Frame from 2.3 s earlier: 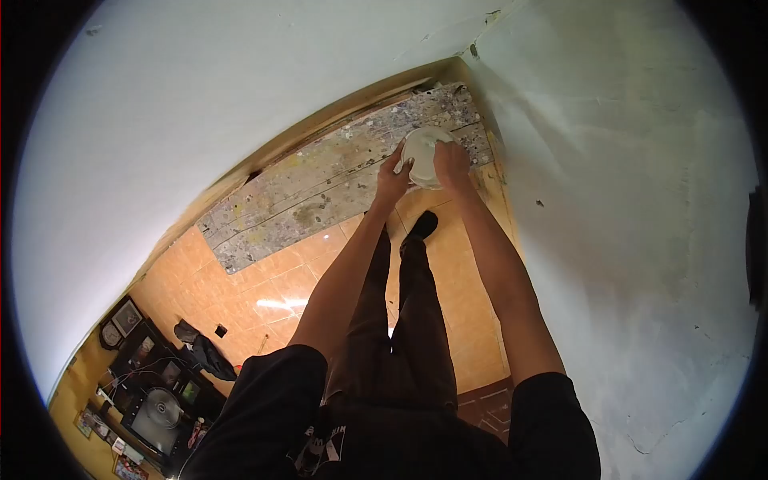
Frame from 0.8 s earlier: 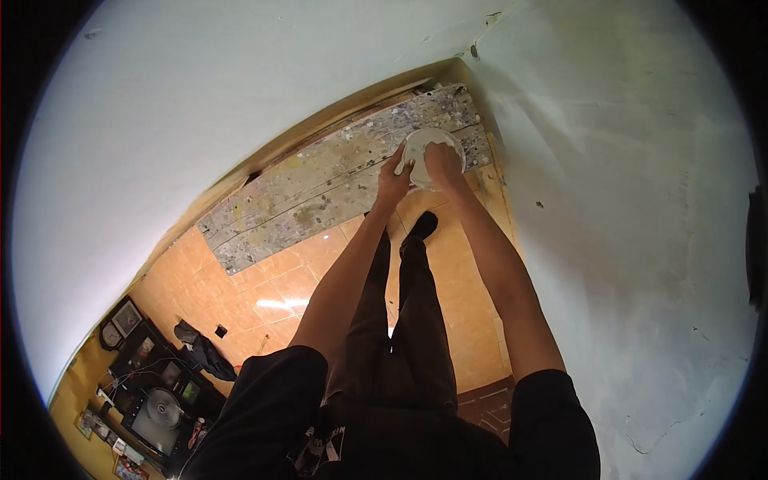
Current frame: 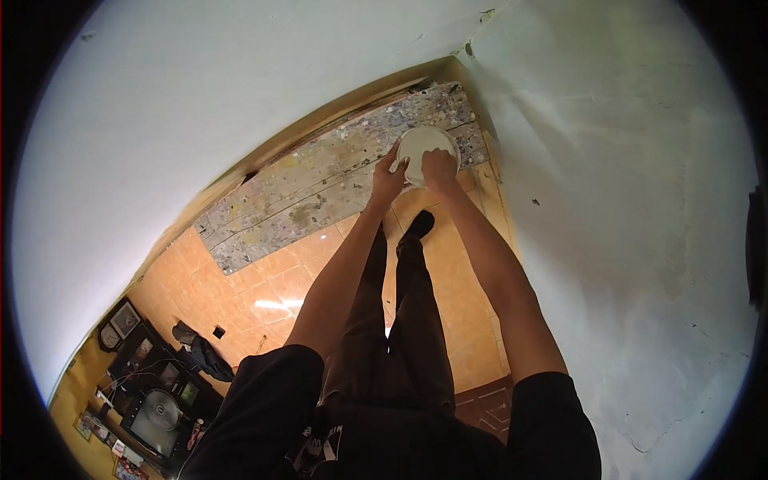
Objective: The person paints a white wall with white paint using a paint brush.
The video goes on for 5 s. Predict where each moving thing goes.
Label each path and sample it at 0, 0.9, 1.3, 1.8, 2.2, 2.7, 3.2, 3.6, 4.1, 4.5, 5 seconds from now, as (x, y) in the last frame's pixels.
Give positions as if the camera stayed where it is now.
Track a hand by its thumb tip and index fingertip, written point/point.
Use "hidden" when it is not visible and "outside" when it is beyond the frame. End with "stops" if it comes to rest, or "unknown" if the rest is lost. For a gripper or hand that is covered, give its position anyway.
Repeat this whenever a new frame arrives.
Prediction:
wide green paint brush: hidden (424, 139) hidden hidden hidden hidden hidden (436, 163) (443, 166) (438, 160) (415, 169)
right hand: (428, 160)/(427, 161) (429, 147)/(430, 149) (422, 151)/(423, 154) (422, 158)/(423, 159) (424, 163)/(426, 165) (425, 167)/(427, 168) (428, 163)/(430, 166) (446, 175)/(454, 174) (458, 182)/(463, 186) (442, 166)/(452, 163) (418, 165)/(434, 165)

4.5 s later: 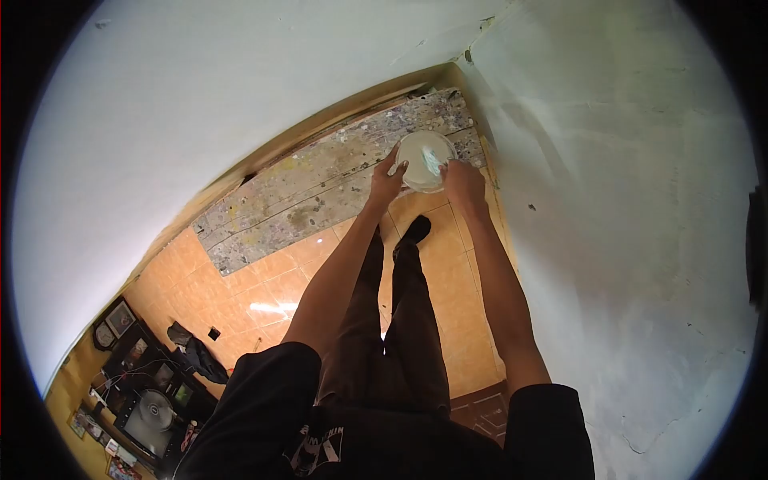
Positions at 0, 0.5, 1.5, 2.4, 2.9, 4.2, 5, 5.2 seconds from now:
wide green paint brush: (436, 164) (413, 173) (421, 168) (421, 179) (419, 179) (442, 178) (432, 177) (455, 183)
left hand: (408, 162)/(401, 142) (404, 161)/(398, 148) (400, 167)/(391, 158) (404, 168)/(394, 150) (407, 168)/(395, 151) (391, 166)/(388, 158) (388, 172)/(387, 163) (395, 184)/(391, 170)
right hand: (440, 170)/(450, 168) (417, 170)/(432, 169) (430, 169)/(438, 163) (427, 176)/(433, 161) (424, 176)/(431, 162) (442, 195)/(440, 205) (435, 194)/(427, 207) (455, 204)/(442, 213)

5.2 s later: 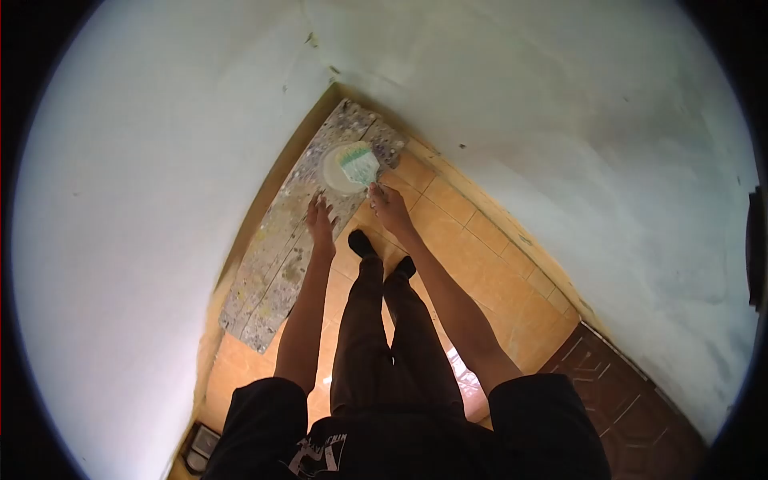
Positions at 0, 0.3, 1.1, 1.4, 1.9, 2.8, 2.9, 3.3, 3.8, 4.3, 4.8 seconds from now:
wide green paint brush: (362, 169) (437, 174) (650, 224) (616, 166) hidden hidden hidden (728, 333) (722, 327) (715, 318) (716, 320)
left hand: (322, 199)/(318, 192) (347, 210)/(342, 199) (487, 198)/(486, 179) (445, 188)/(444, 172) (638, 110)/(626, 65) unknown
right hand: (371, 184)/(370, 198) (440, 200)/(429, 213) (637, 256)/(611, 257) (611, 215)/(583, 224) (743, 220)/(716, 209) (720, 374)/(713, 365) (726, 366)/(718, 360) (714, 349)/(700, 351) (710, 343)/(695, 342) (702, 336)/(686, 336) (703, 337)/(689, 337)

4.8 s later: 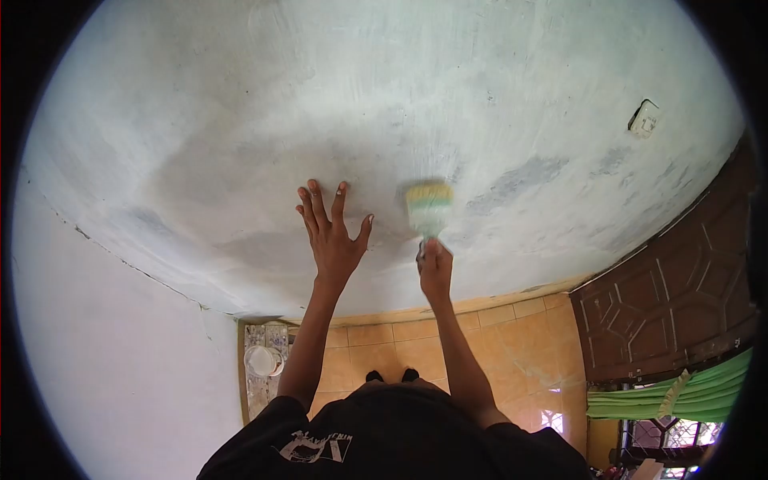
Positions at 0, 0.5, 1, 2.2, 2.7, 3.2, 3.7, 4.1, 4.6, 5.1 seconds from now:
wide green paint brush: (428, 212) (432, 208) (426, 203) (434, 193) (449, 183) (429, 166) (414, 199) (413, 189) (440, 174) (442, 179)
right hand: (431, 237)/(425, 257) (433, 233)/(426, 255) (428, 229)/(422, 251) (457, 187)/(471, 169) (471, 177)/(483, 157) (452, 153)/(466, 131) (427, 190)/(438, 167) (435, 180)/(447, 154) (466, 162)/(476, 139) (467, 165)/(476, 141)

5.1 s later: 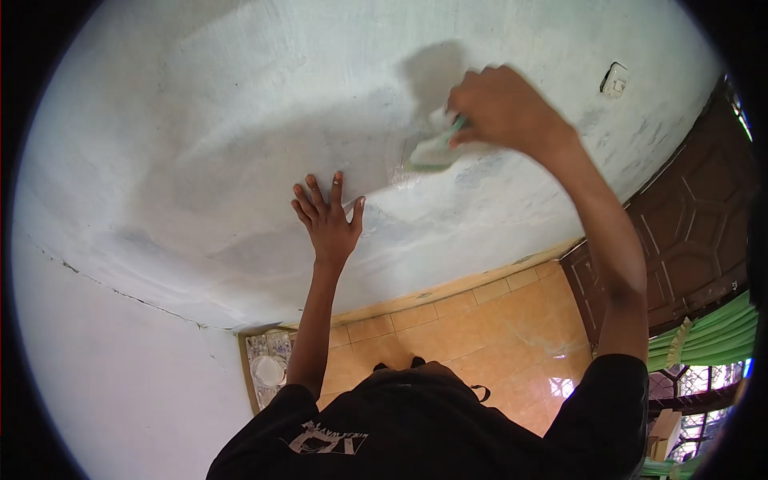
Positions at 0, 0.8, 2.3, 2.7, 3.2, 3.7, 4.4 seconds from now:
wide green paint brush: (436, 151) (447, 142) (499, 151) (490, 201) (498, 152) (494, 150) (476, 195)
right hand: (458, 136)/(464, 113) (468, 128)/(471, 108) (534, 169)/(538, 164) (494, 226)/(482, 228) (506, 178)/(495, 184) (502, 176)/(494, 194) (480, 211)/(475, 231)

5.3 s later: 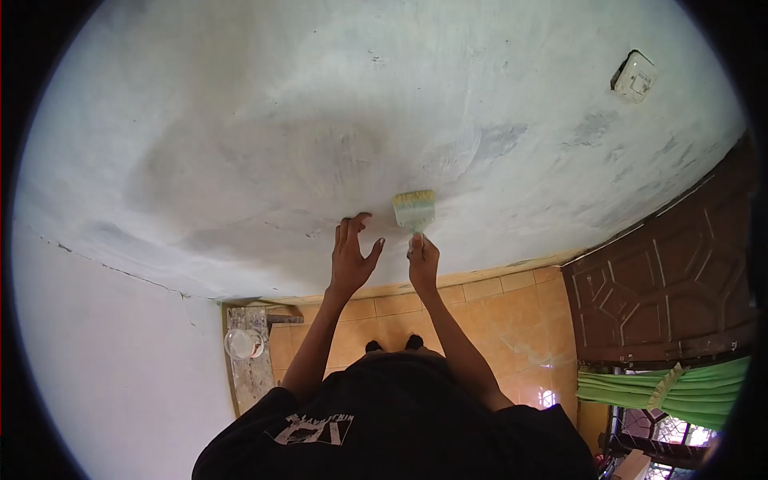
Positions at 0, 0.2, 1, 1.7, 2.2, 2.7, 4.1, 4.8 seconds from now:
wide green paint brush: (415, 214) (423, 192) (430, 217) (417, 198) (448, 200) (459, 199) (492, 181) (487, 157)
right hand: (418, 231)/(414, 252) (426, 216)/(423, 240) (434, 239)/(429, 259) (421, 219)/(421, 239) (452, 220)/(448, 242) (464, 223)/(457, 244) (492, 208)/(487, 223) (488, 186)/(483, 203)

